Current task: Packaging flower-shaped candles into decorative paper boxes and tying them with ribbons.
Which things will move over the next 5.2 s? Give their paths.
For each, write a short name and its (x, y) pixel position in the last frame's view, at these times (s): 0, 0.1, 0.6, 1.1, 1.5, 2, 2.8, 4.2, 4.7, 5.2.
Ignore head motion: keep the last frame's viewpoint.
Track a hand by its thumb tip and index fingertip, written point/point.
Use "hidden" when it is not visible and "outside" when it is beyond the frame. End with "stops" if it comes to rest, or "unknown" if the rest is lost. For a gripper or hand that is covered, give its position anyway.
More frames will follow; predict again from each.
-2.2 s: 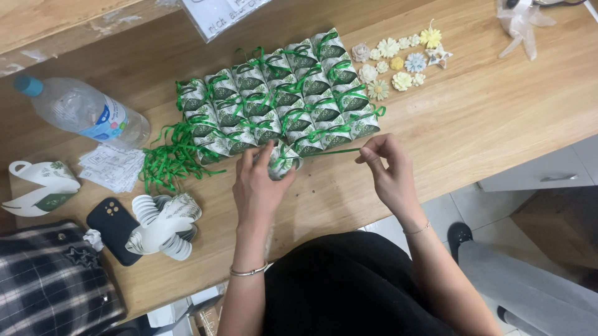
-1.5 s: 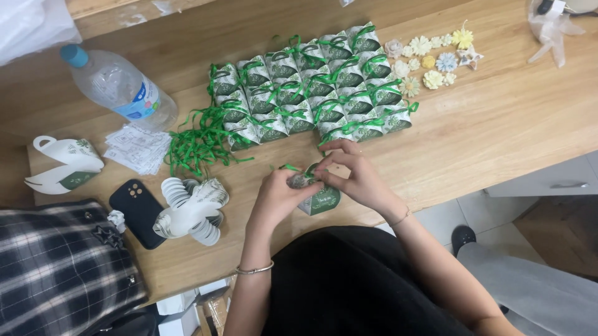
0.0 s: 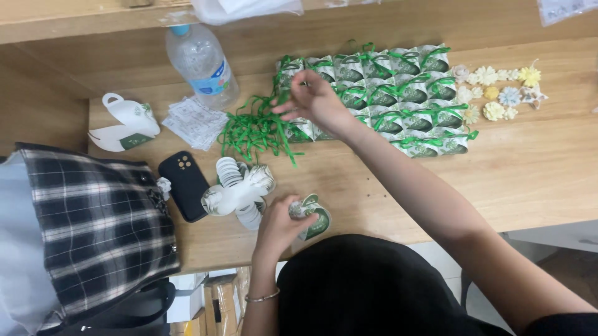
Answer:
green and white paper gift box: (310, 217) (302, 217) (299, 167) (360, 169) (360, 182) (357, 174) (365, 158) (358, 166) (360, 164) (428, 135)
green ribbon: (283, 131) (258, 119) hidden hidden hidden hidden hidden hidden hidden hidden
yellow molded candle: hidden hidden hidden hidden hidden hidden hidden hidden (357, 166) (377, 144)
clear plastic bag with printed slip: hidden hidden hidden hidden hidden hidden hidden hidden (357, 169) (380, 138)
left hand: (318, 218)/(304, 203) (314, 220)/(297, 203) (312, 197)/(298, 174) (344, 190)/(339, 167) (350, 197)/(347, 172) (329, 199)/(319, 177) (337, 170)/(334, 166) (333, 180)/(329, 173) (336, 186)/(330, 172) (394, 156)/(374, 129)
right hand: (294, 87)/(294, 85) (259, 78)/(260, 79) (319, 157)/(311, 151) (340, 188)/(349, 167) (349, 190)/(350, 178) (371, 161)/(366, 166) (353, 178)/(355, 147) (346, 180)/(353, 169) (351, 181)/(365, 158) (384, 166)/(402, 138)

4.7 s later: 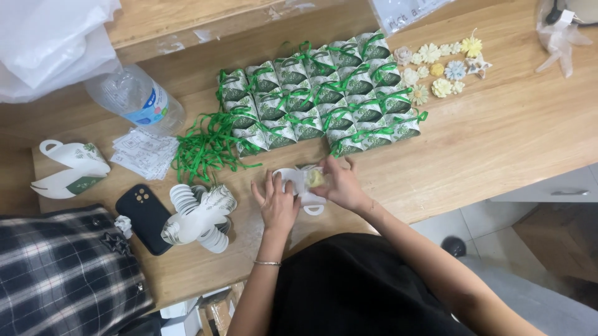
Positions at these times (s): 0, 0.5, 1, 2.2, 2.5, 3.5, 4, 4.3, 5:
yellow molded candle: (315, 176) (318, 161) (318, 179) (341, 155) (324, 175) (309, 166) (328, 172) (340, 134) (339, 123)
clear plastic bag with printed slip: (315, 180) (319, 155) (323, 177) (329, 170) (323, 187) (314, 169) (283, 163) (236, 185) (267, 194)
left hand: (299, 200)/(290, 187) (335, 171)/(314, 145) (318, 188)/(314, 163) (304, 186)/(302, 164) (293, 160)/(330, 165) (287, 161)/(286, 133) (255, 159)/(248, 131) (205, 179)/(200, 159) (238, 180)/(243, 164)
right hand: (311, 193)/(321, 167) (329, 182)/(339, 152) (345, 168)/(346, 157) (365, 151)/(357, 158) (342, 194)/(343, 189) (336, 175)/(320, 173) (342, 164)/(320, 162) (358, 133)/(337, 117) (343, 143)/(349, 105)

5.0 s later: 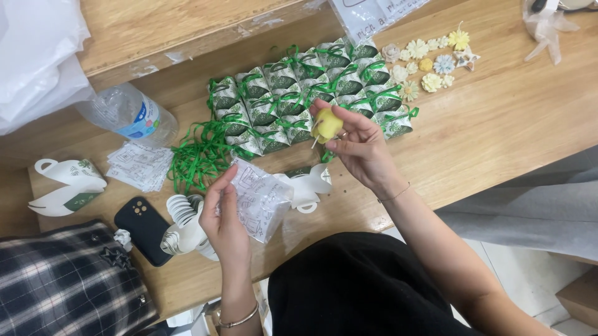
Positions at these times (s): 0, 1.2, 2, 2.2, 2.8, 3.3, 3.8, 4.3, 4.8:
yellow molded candle: (327, 125) (329, 128) (353, 114) (349, 111) (349, 119) (348, 123) (342, 141) (366, 141) (423, 156)
clear plastic bag with printed slip: (259, 199) (261, 203) (263, 204) (263, 204) (266, 204) (267, 206) (272, 208) (288, 206) (328, 194)
left hand: (229, 186)/(233, 170) (234, 189)/(241, 176) (237, 189)/(244, 177) (238, 187)/(244, 176) (242, 188)/(250, 177) (243, 188)/(251, 177) (248, 190)/(256, 181) (267, 186)/(277, 177) (314, 172)/(323, 165)
right hand: (332, 145)/(335, 107) (328, 145)/(329, 114) (374, 107)/(335, 112) (373, 103)/(330, 106) (374, 108)/(331, 117) (373, 122)/(332, 117) (352, 159)/(351, 120) (358, 152)/(380, 127) (456, 146)/(426, 150)

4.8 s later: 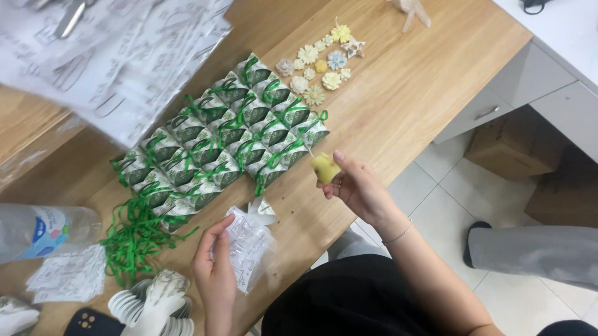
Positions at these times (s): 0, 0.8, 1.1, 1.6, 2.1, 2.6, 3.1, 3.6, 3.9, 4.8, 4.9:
yellow molded candle: (325, 168) (348, 63) stops
clear plastic bag with printed slip: (247, 246) (302, 220) (304, 214) (316, 168) (238, 229) (215, 282) (168, 307) (183, 314) (181, 310) (168, 319) (169, 328)
left hand: (224, 232)/(232, 219) (283, 207)/(286, 197) (282, 202)/(284, 192) (298, 157)/(291, 144) (197, 236)/(214, 229) (218, 285)/(195, 260) (166, 313)/(160, 304) (180, 324)/(174, 324) (172, 321)/(169, 308) (153, 327)/(85, 333) outside/(85, 334)
right hand: (342, 154)/(322, 165) (346, 65)/(350, 51) (342, 66)/(349, 53) (307, 138)/(296, 139) (229, 193)/(234, 197) (192, 268)/(195, 262) (203, 298)/(192, 282) (199, 307)/(190, 300) (203, 292)/(208, 285) (187, 290)/(176, 278) (193, 307)/(177, 296)

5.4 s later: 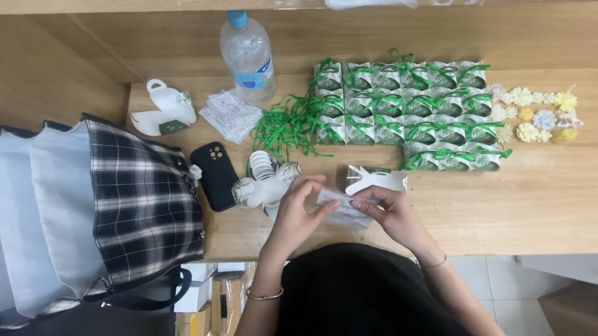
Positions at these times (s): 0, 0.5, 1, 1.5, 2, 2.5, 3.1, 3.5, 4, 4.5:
green and white paper gift box: (376, 181) (376, 181) (376, 181) (376, 181) (365, 181) (362, 180) (287, 193) (254, 202) (271, 183) (273, 181)
clear plastic bag with printed slip: (344, 208) (228, 119) (233, 115) (231, 113) (227, 107) (228, 113) stops
left hand: (337, 202)/(323, 189) (200, 120)/(200, 111) (226, 106)/(224, 87) (243, 120)/(243, 106) (245, 108)/(243, 100) (255, 192)/(221, 177) (210, 201)/(194, 192) (277, 231)/(273, 220) (268, 210)/(263, 198) (284, 186)/(276, 178)
right hand: (356, 209)/(352, 207) (379, 192)/(372, 192) (354, 200)/(348, 196) (349, 196)/(344, 194) (387, 172)/(386, 167) (392, 187)/(387, 178) (290, 189)/(287, 170) (290, 196)/(281, 184) (305, 192)/(299, 186) (290, 194)/(284, 171)

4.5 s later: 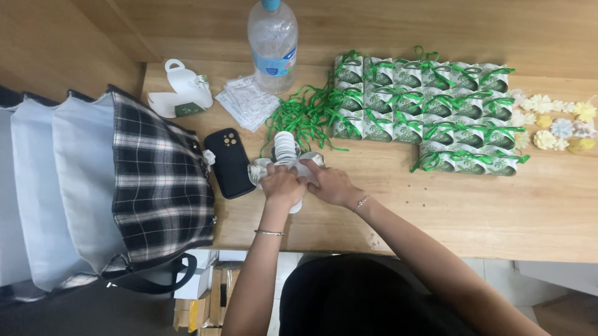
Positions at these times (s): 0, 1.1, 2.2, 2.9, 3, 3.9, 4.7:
green and white paper gift box: (436, 157) (445, 159) (490, 196) (450, 194) (451, 195) (427, 201) (356, 206)
green ribbon: (432, 160) (437, 159) (519, 192) (525, 183) (525, 178) (431, 180) (391, 166)
left hand: (304, 178)/(294, 170) (377, 202)/(369, 195) (518, 207)/(506, 165) (471, 206)/(463, 170) (473, 206)/(462, 169) (449, 211)/(432, 176) (370, 213)/(353, 180)
right hand: (310, 186)/(305, 163) (461, 159)/(460, 147) (562, 194)/(570, 174) outside outside (458, 196)/(461, 190) (413, 148)/(419, 141)

